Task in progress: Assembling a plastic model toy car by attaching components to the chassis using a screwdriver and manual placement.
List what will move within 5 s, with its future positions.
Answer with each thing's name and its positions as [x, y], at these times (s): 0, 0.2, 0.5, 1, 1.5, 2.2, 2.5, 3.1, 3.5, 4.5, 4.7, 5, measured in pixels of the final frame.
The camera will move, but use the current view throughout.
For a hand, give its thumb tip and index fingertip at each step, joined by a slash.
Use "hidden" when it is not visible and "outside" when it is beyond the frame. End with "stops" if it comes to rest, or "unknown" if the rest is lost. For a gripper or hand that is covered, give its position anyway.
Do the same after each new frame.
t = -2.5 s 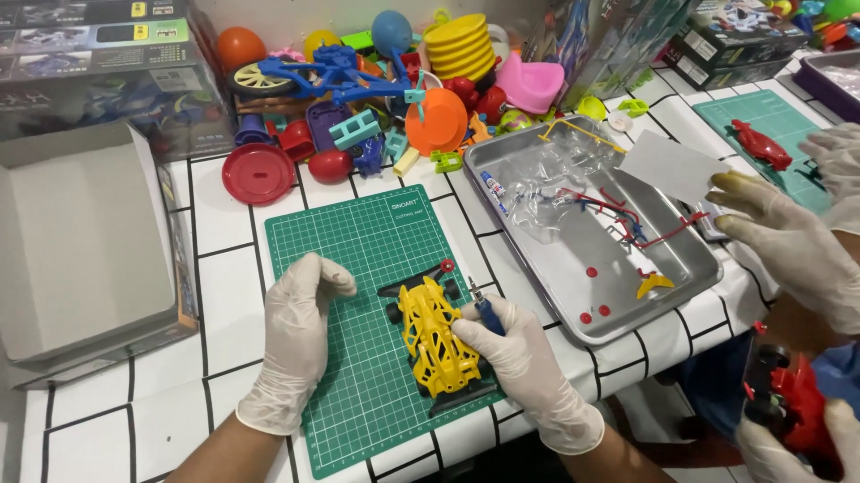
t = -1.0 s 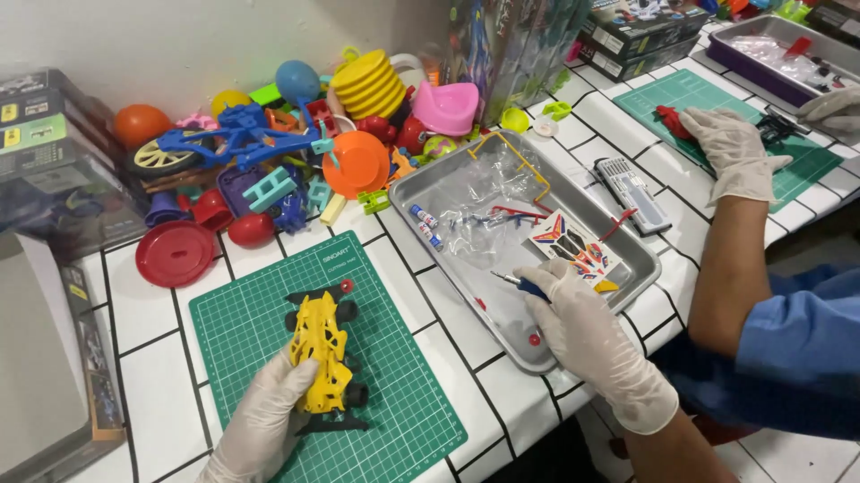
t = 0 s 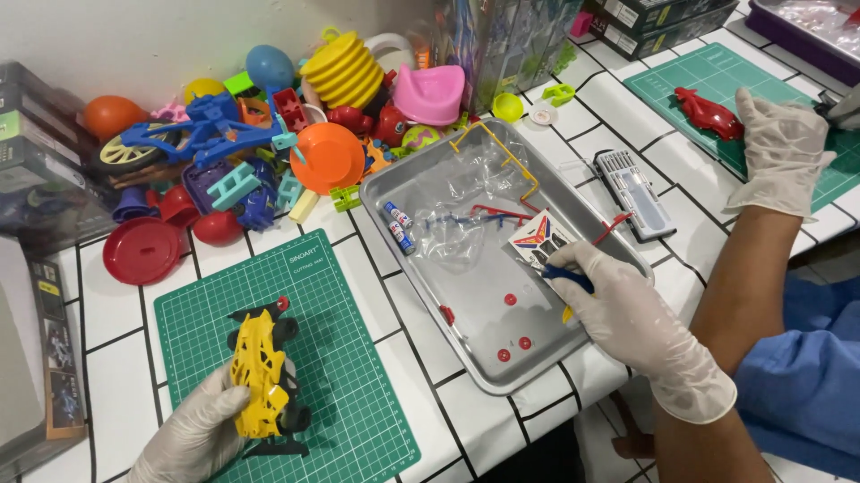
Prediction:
yellow and black model car: [261, 376] [262, 378] [262, 380] [272, 378] [282, 377] [284, 403] [273, 419] [284, 442] [287, 444] [298, 449] [292, 449] [280, 445]
blue-handled screwdriver: [564, 275] [564, 266] [573, 264] [584, 283] [529, 289] [390, 325] [318, 334] [285, 339] [288, 336] [282, 366] [281, 365] [338, 309]
small red roller: [509, 299] [509, 299] [509, 299] [509, 299] [461, 318] [357, 358] [289, 367] [254, 371] [263, 372] [256, 381] [254, 382] [242, 373]
left hand: [248, 386]/[276, 350] [247, 385]/[277, 349] [249, 392]/[284, 350] [267, 384]/[296, 350] [278, 388]/[300, 360] [268, 403]/[290, 355] [259, 428]/[267, 353] [268, 437]/[292, 365] [268, 440]/[298, 364] [281, 441]/[310, 377] [278, 440]/[307, 374] [263, 438]/[296, 361]
right hand: [560, 280]/[553, 268] [556, 273]/[548, 250] [558, 268]/[548, 260] [554, 293]/[545, 274] [512, 304]/[516, 290] [363, 356]/[373, 358] [290, 368]/[304, 362] [264, 367]/[263, 367] [266, 364]/[273, 368] [280, 376]/[252, 374] [274, 378]/[247, 371] [322, 338]/[303, 307]

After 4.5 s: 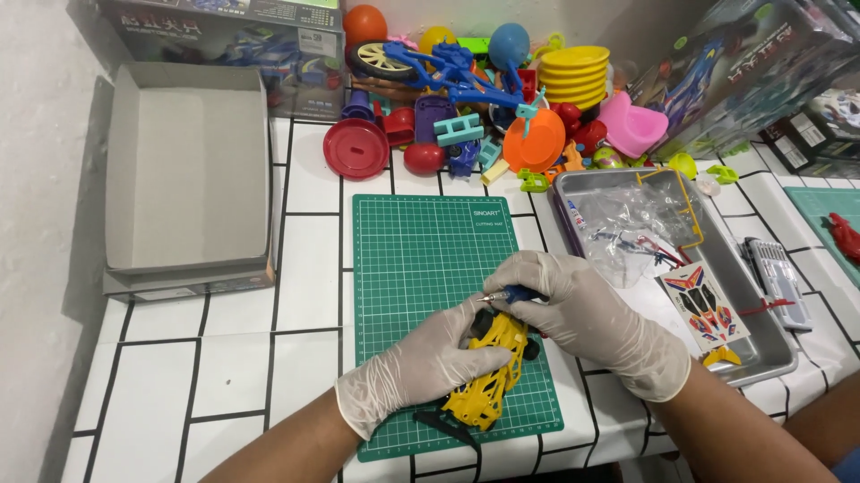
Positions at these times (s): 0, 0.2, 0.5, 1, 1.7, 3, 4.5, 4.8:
yellow and black model car: [490, 370] [490, 368] [490, 359] [479, 343] [469, 336] [493, 369] stops
blue-handled screwdriver: [517, 294] [523, 292] [594, 265] [703, 345] [672, 363] [536, 308] stops
small red roller: [491, 296] [490, 297] [487, 285] [468, 272] [455, 266] [492, 295] stops
left hand: [511, 354]/[516, 314] [514, 352]/[522, 310] [512, 344]/[521, 295] [496, 324]/[499, 286] [479, 320]/[483, 280] [516, 348]/[516, 298] stops
right hand: [506, 301]/[489, 290] [505, 301]/[490, 285] [566, 284]/[553, 252] [675, 353]/[672, 350] [654, 368]/[643, 367] [506, 302]/[498, 296] [509, 298]/[498, 292] [505, 299]/[496, 289]

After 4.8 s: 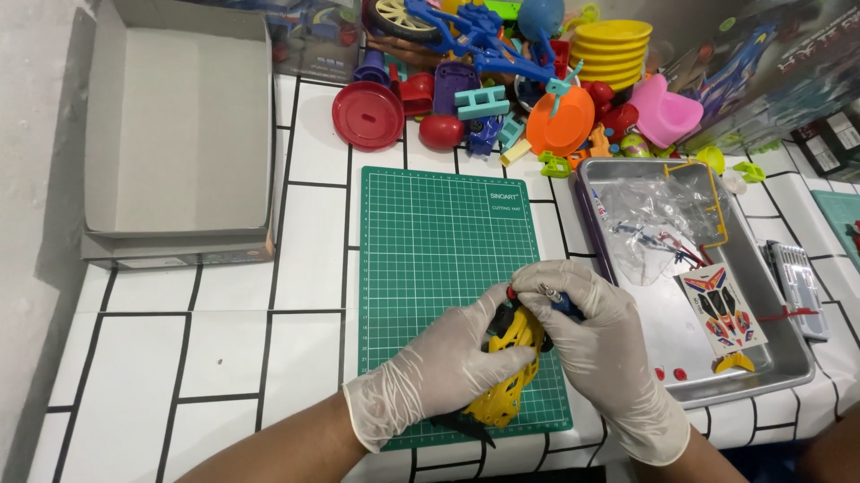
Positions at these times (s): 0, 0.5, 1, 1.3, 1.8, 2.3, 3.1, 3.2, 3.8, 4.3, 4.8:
yellow and black model car: [508, 368] [508, 367] [509, 370] [511, 372] [507, 371] [491, 334] [408, 282] [409, 283] [451, 334] [462, 347] [462, 348]
blue-handled screwdriver: [563, 303] [565, 292] [555, 279] [552, 277] [555, 277] [606, 242] [481, 277] [477, 276] [552, 248] [518, 261] [516, 262]
small red roller: [511, 293] [512, 293] [514, 296] [514, 300] [510, 295] [477, 252] [394, 204] [395, 205] [460, 254] [470, 273] [471, 275]
left hand: [534, 351]/[534, 290] [534, 353]/[535, 295] [533, 357]/[532, 308] [534, 360]/[534, 307] [533, 354]/[531, 303] [510, 305]/[509, 282] [439, 249]/[422, 221] [443, 253]/[425, 224] [485, 315]/[471, 277] [498, 338]/[482, 293] [499, 340]/[482, 296]
right hand: [525, 296]/[517, 284] [520, 294]/[514, 289] [517, 296]/[508, 287] [515, 297]/[510, 299] [518, 292]/[513, 288] [579, 242]/[562, 249] [464, 291]/[457, 270] [456, 287]/[452, 271] [505, 246]/[501, 243] [474, 270]/[469, 266] [470, 270]/[468, 270]

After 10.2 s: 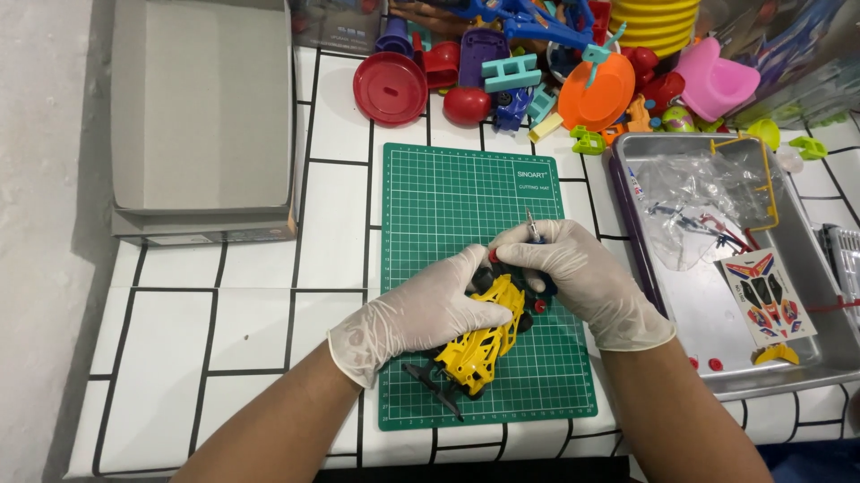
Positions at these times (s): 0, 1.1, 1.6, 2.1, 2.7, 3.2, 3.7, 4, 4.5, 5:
yellow and black model car: [482, 334] [480, 335] [482, 333] [486, 332] [485, 333] [487, 334] [487, 334] [466, 341] [457, 343] [460, 343]
blue-handled screwdriver: [536, 240] [533, 242] [544, 239] [586, 274] [550, 270] [548, 266] [551, 262] [586, 249] [558, 281] [551, 285]
left hand: [518, 329]/[499, 288] [513, 327]/[498, 289] [515, 324]/[502, 280] [518, 314]/[508, 256] [517, 316]/[512, 254] [516, 315]/[517, 268] [516, 315]/[518, 269] [502, 321]/[495, 275] [493, 325]/[493, 282] [495, 327]/[494, 284]
right hand: [497, 252]/[495, 249] [493, 253]/[492, 250] [516, 235]/[503, 230] [576, 284]/[549, 248] [550, 281]/[539, 255] [551, 278]/[537, 252] [561, 264]/[545, 245] [582, 265]/[570, 225] [560, 293]/[541, 261] [560, 299]/[535, 261]

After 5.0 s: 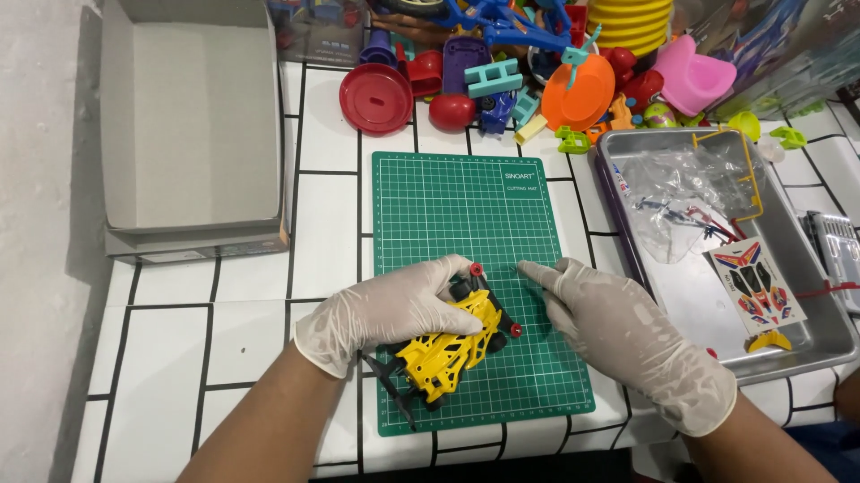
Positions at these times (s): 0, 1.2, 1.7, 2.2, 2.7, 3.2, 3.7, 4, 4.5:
blue-handled screwdriver: [540, 284] [536, 279] [530, 275] [530, 276] [512, 283] [510, 281] [528, 270] [531, 273] [536, 264]
left hand: [483, 328]/[482, 286] [481, 331]/[486, 276] [479, 328]/[488, 277] [478, 328]/[487, 276] [472, 271]/[480, 288] [472, 271]/[478, 296] [470, 273]/[483, 290] [481, 292]/[476, 292] [479, 318]/[474, 288]
right hand: [550, 298]/[523, 261] [528, 285]/[489, 262] [521, 281]/[483, 261] [524, 283]/[484, 260] [526, 292]/[483, 264] [519, 294]/[486, 256] [514, 283]/[498, 229] [524, 271]/[497, 255] [501, 259]/[486, 262]

